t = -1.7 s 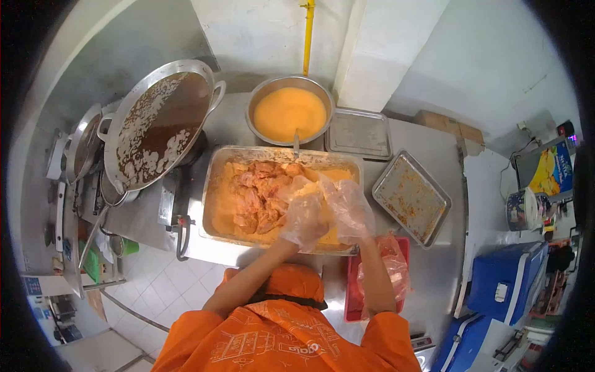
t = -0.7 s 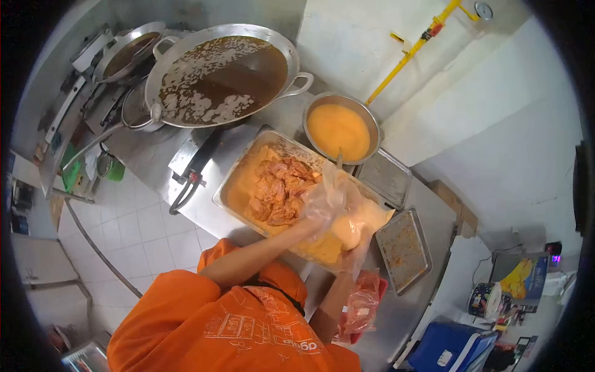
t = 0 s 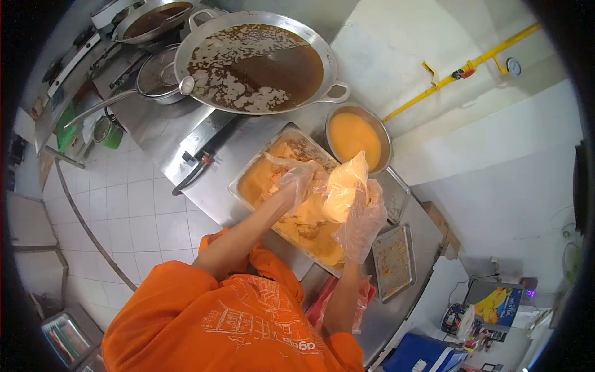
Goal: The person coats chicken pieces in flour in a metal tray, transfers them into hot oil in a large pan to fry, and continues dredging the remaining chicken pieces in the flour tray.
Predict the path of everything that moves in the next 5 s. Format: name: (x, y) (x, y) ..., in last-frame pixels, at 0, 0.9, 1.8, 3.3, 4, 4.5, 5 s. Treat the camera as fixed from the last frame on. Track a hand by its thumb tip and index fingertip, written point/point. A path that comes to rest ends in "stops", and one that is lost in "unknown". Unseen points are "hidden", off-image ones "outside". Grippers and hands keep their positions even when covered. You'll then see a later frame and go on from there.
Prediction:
clear plastic flour bag: (340, 189) (371, 216) (392, 237) (367, 222) (364, 220) (367, 220) (379, 215)
left hand: (316, 171)/(318, 179) (342, 188)/(350, 192) (337, 186)/(337, 191) (347, 234)/(358, 241) (346, 229)/(352, 234) (342, 228)/(350, 234) (314, 227)/(325, 236)
right hand: (363, 188)/(364, 188) (403, 216)/(400, 214) (415, 251)/(411, 248) (365, 260)/(363, 262) (366, 269)/(367, 269) (375, 242)/(383, 246) (389, 233)/(394, 236)

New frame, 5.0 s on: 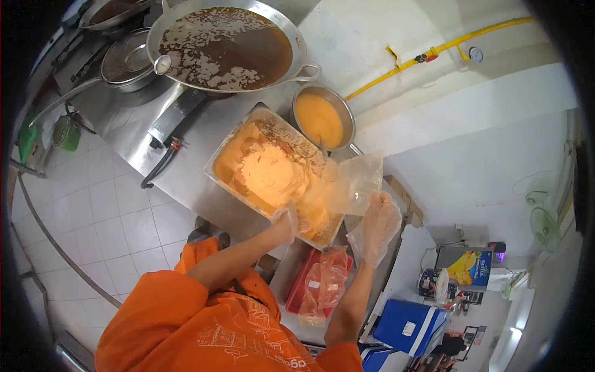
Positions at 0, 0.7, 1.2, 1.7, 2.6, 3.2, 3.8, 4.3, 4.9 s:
clear plastic flour bag: (353, 184) (341, 216) (331, 289) stops
pile of chicken pieces: (270, 171) (270, 171) (270, 171) (270, 171) (274, 182) (280, 176) (281, 177) (291, 177) (292, 172)
left hand: (290, 202)/(301, 210) (325, 201)/(322, 188) (337, 241)/(331, 249) (300, 207)/(291, 199) (260, 173)/(255, 169) (247, 164)/(244, 160) (245, 168)/(239, 169) (263, 177)/(260, 173) (262, 178)/(255, 169)
right hand: (371, 195)/(374, 199) (343, 257)/(348, 256) (329, 320)/(332, 320) (324, 195)/(327, 191) (299, 185)/(299, 184) (300, 178)/(303, 179) (310, 199)/(311, 199) (303, 197)/(302, 196) (294, 193)/(300, 189)

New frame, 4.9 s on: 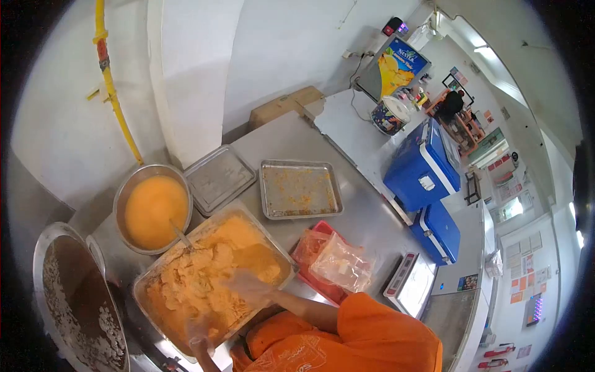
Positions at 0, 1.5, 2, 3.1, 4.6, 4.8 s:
left hand: (205, 312)/(195, 308) (190, 315)/(184, 312) (186, 292)/(179, 295) (191, 313)/(180, 317) (199, 288)/(184, 290) (204, 319)/(191, 323)
right hand: (226, 288)/(223, 276) (218, 247)/(226, 245) (219, 265)/(224, 260) (226, 257)/(229, 246) (217, 266)/(223, 259) (237, 266)/(247, 255)

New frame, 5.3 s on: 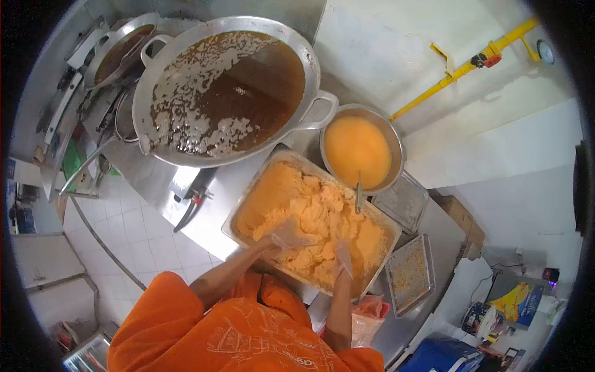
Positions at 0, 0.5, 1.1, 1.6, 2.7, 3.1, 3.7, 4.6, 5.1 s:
left hand: (303, 241)/(289, 221) (291, 260)/(284, 250) (294, 211)/(286, 213) (321, 237)/(309, 222) (307, 215)/(301, 203) (306, 216)/(300, 203) (315, 233)/(311, 220) (309, 245)/(305, 231) (270, 247)/(261, 233)
right hand: (344, 238)/(339, 238) (338, 240)/(336, 240) (353, 232)/(354, 234) (349, 240)/(353, 237) (332, 216)/(332, 212) (350, 230)/(344, 220) (341, 230)/(333, 228) (322, 240)/(319, 234) (334, 256)/(333, 259)

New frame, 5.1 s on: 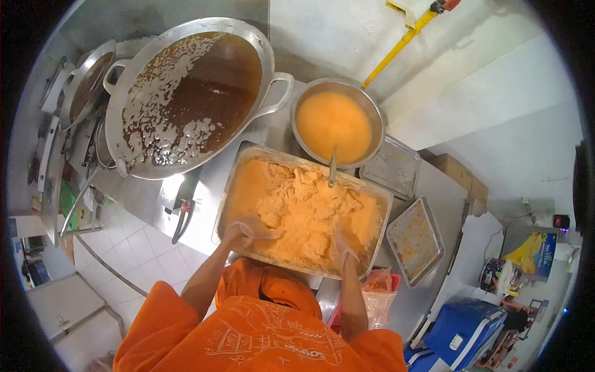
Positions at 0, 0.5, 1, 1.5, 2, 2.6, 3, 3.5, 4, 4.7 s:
left hand: (263, 239)/(253, 227) (275, 227)/(273, 214) (287, 206)/(281, 198) (273, 188)/(265, 183) (293, 177)/(286, 181) (311, 218)/(302, 200) (272, 212)/(265, 206) (282, 211)/(277, 199) (281, 247)/(275, 229) (254, 236)/(246, 218)
right hand: (331, 236)/(332, 239) (328, 244)/(329, 233) (329, 217)/(327, 216) (350, 211)/(351, 207) (327, 199)/(327, 197) (336, 222)/(343, 209) (343, 218)/(347, 214) (341, 227)/(339, 222) (329, 245)/(329, 234) (352, 236)/(353, 231)

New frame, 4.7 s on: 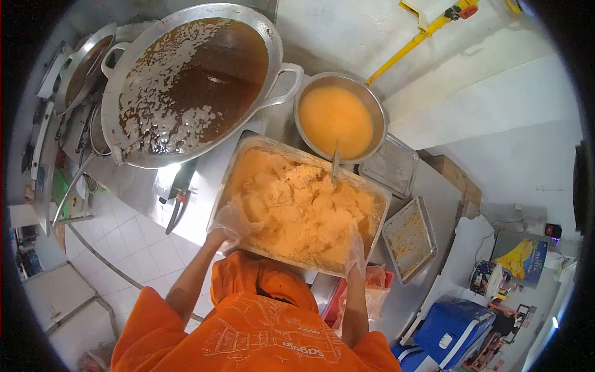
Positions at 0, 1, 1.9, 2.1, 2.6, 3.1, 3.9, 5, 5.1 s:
pile of chicken pieces: (299, 206) (299, 204) (287, 206) (294, 212) (297, 224) (276, 256) (205, 246) stops
flour-coated chicken piece: hidden hidden hidden (344, 212) (326, 197) (314, 201) (294, 217) (190, 89) (190, 89)
left hand: (251, 229)/(243, 210) (281, 223)/(276, 214) (274, 216)/(271, 200) (278, 209)/(271, 193) (288, 227)/(282, 220) (307, 240)/(301, 225) (241, 245)/(241, 243) (250, 244)/(251, 235) (254, 242)/(252, 229)
right hand: (350, 233)/(350, 227) (319, 227)/(324, 222) (314, 215)/(321, 208) (326, 220)/(335, 210) (328, 219)/(326, 210) (303, 225)/(308, 211) (287, 238)/(285, 218) (272, 205)/(288, 195) (318, 221)/(326, 219)

